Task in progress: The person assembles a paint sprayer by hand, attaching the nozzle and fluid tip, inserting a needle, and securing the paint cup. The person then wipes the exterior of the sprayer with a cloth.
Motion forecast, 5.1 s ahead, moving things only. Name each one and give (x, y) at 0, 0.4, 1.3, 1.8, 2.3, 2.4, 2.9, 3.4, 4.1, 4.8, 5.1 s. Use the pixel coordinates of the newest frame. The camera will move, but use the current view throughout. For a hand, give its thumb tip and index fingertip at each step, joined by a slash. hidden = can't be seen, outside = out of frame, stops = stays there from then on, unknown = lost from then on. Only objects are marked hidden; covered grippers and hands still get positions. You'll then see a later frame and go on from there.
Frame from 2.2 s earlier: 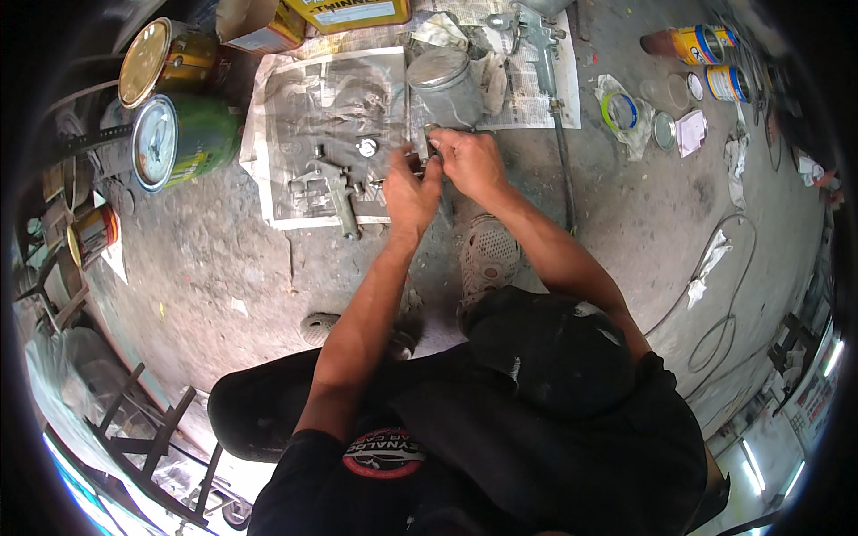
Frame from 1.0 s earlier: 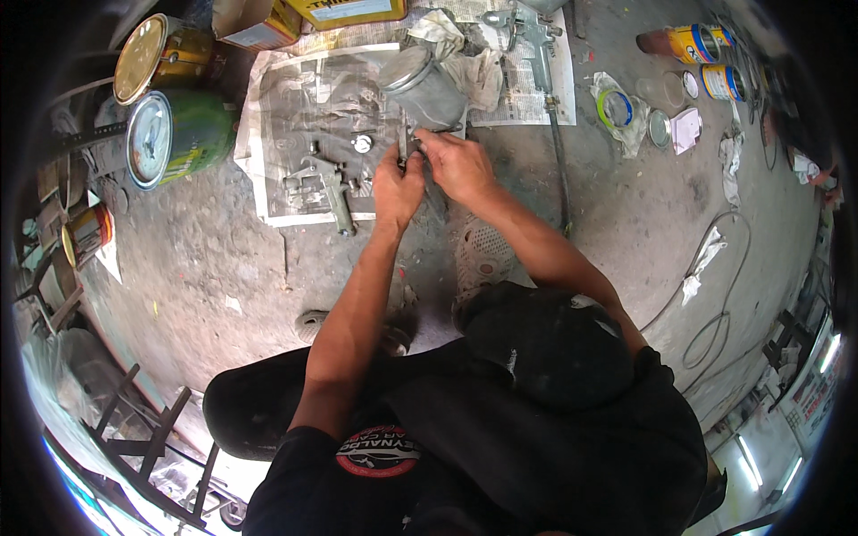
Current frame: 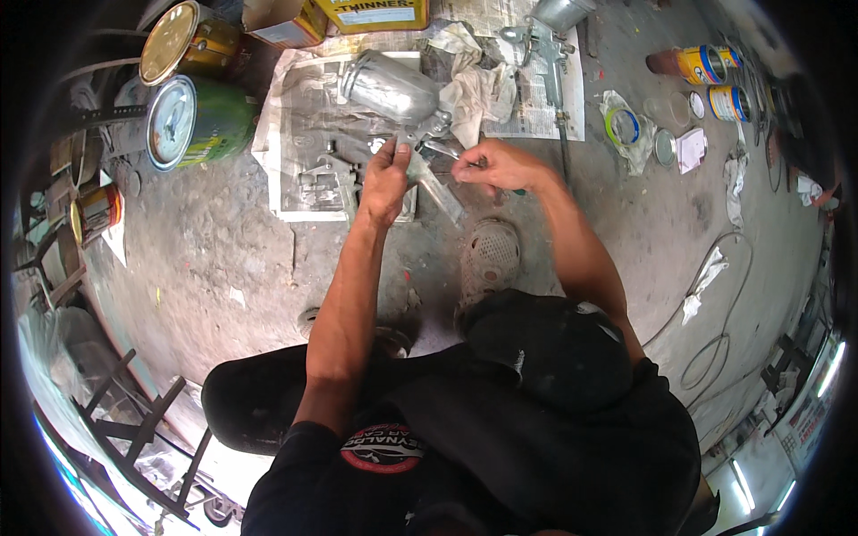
spray gun with silver paint cup: (405, 110) (309, 113) (328, 126) (357, 102) (363, 96) (361, 98) (403, 73) (336, 132) stops
small metal wrench: (440, 147) (380, 116) (364, 102) hidden hidden hidden hidden hidden (374, 109) stops
left hand: (405, 144)/(412, 137) (313, 150)/(326, 145) (329, 162)/(337, 162) (358, 144)/(363, 141) (370, 136)/(380, 132) (370, 135)/(378, 132) (339, 111)/(349, 111) (363, 120)/(346, 110) (360, 140)/(342, 123) (360, 144)/(340, 127) (360, 140)/(313, 124)
right hand: (459, 177)/(456, 180) (410, 139)/(410, 137) (372, 105)/(375, 100) (482, 115)/(483, 83) (410, 166)/(418, 142) (403, 180)/(411, 144) (439, 148)/(427, 143) (417, 199)/(411, 208) (402, 168)/(400, 182) (406, 187)/(411, 184) (404, 192)/(407, 189)

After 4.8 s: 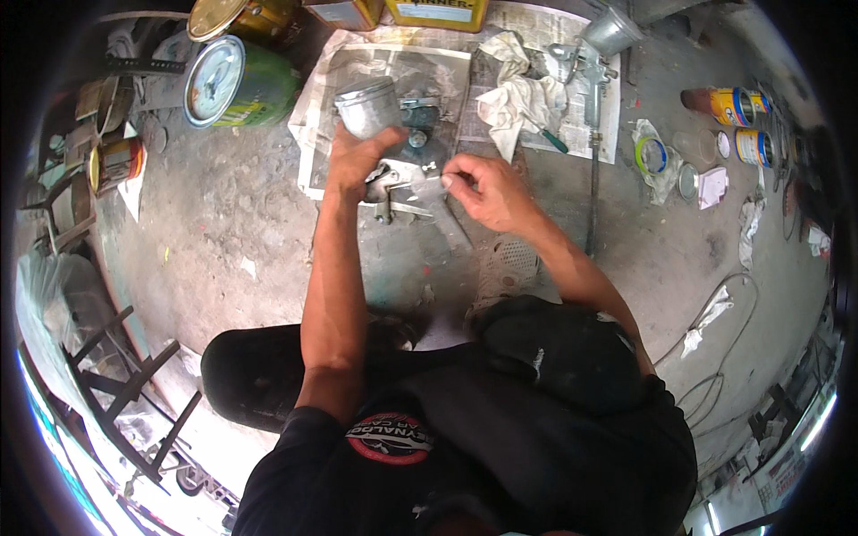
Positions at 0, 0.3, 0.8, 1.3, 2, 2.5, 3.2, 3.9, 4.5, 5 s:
spray gun with silver paint cup: (377, 119) (380, 118) (417, 130) (431, 135) (430, 132) (401, 121) (419, 137) (383, 122) (316, 163) (358, 163)
left hand: (403, 132)/(385, 113) (404, 128)/(357, 106) (443, 150)/(408, 118) (455, 151)/(417, 120) (458, 141)/(409, 124) (450, 158)/(443, 117) (464, 171)/(435, 163) (437, 142)/(411, 151) (364, 157)/(358, 168) (417, 168)/(387, 162)
right hand: (444, 181)/(448, 179) (441, 185)/(445, 183) (524, 91)/(531, 89) (586, 78)/(588, 81) (464, 213)/(479, 161) (441, 171)/(457, 119) (456, 203)/(460, 189) (462, 171)/(466, 165) (452, 195)/(462, 201) (456, 216)/(467, 208)

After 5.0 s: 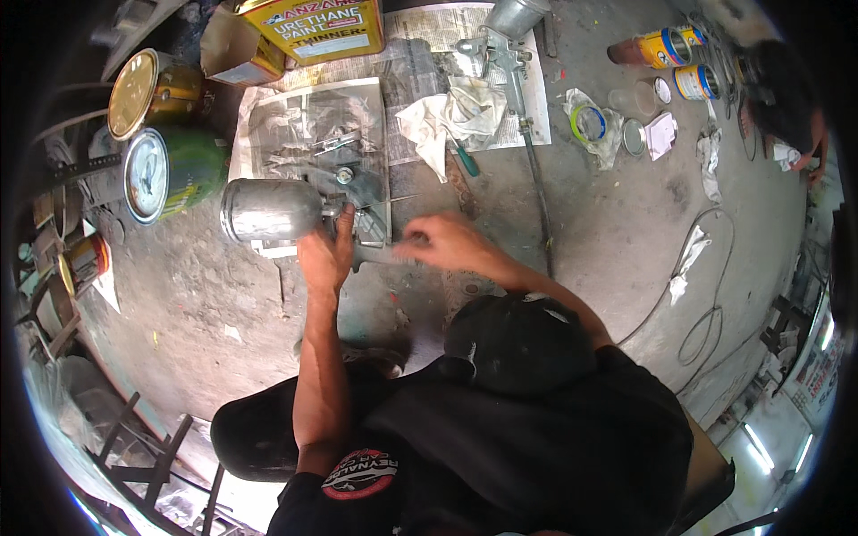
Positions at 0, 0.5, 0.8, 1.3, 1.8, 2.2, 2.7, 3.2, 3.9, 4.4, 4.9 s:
spray gun with silver paint cup: (298, 218) (291, 199) (313, 184) (342, 194) (375, 187) (383, 211) (306, 210) (272, 209) (285, 172) (232, 177) (181, 199)
rusty flat metal blade: (463, 196) (469, 187) (420, 179) (396, 232) (426, 236) (409, 261) (399, 197) (436, 141) (448, 146) stops
left hand: (353, 209)/(325, 208) (316, 207)/(341, 206) (306, 210)/(364, 218) (363, 219)/(384, 229) (405, 230)/(397, 245) (420, 264)/(406, 247) (303, 218)/(359, 213) (332, 217)/(319, 166) (270, 201)/(320, 208) (226, 217)/(271, 219) (178, 232)/(205, 222)
right hand: (402, 244)/(412, 231) (473, 199)/(482, 191) (429, 176)/(410, 177) (382, 169)/(388, 211) (413, 173)/(378, 183) (421, 208)/(377, 223) (399, 131)/(386, 190) (418, 154)/(437, 129) (342, 252)/(343, 225) (293, 239)/(304, 235) (311, 273)/(327, 274)

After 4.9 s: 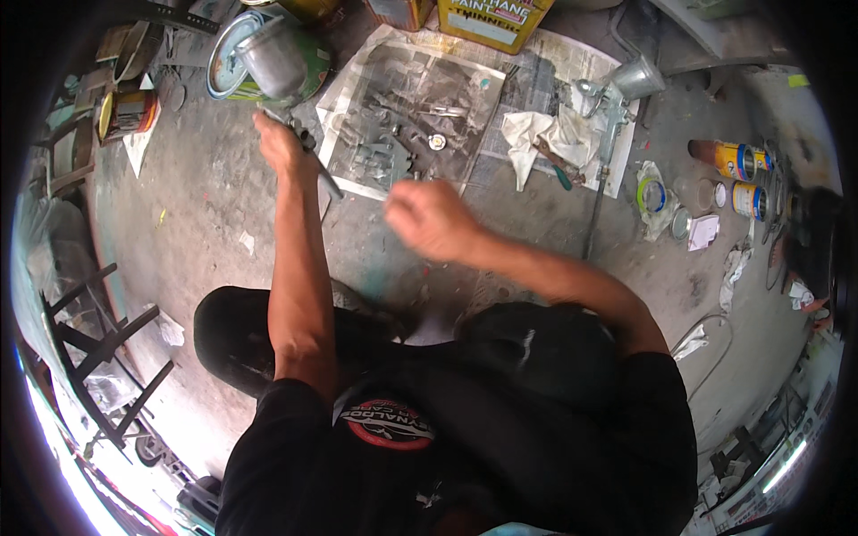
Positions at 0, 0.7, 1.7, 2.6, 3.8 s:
spray gun with silver paint cup: (282, 84) (395, 86) (462, 85) (473, 68) (473, 77)
thin metal sprayer needle: hidden (531, 129) (542, 90) (553, 89) (451, 171)
left hand: (258, 115)/(288, 120) (357, 124)/(397, 145) (475, 59)/(447, 35) (468, 73)/(410, 50) (463, 219)/(463, 205)
right hand: (389, 209)/(401, 217) (529, 152)/(525, 155) (534, 129)/(536, 129) (562, 130)/(561, 131) (486, 167)/(496, 158)

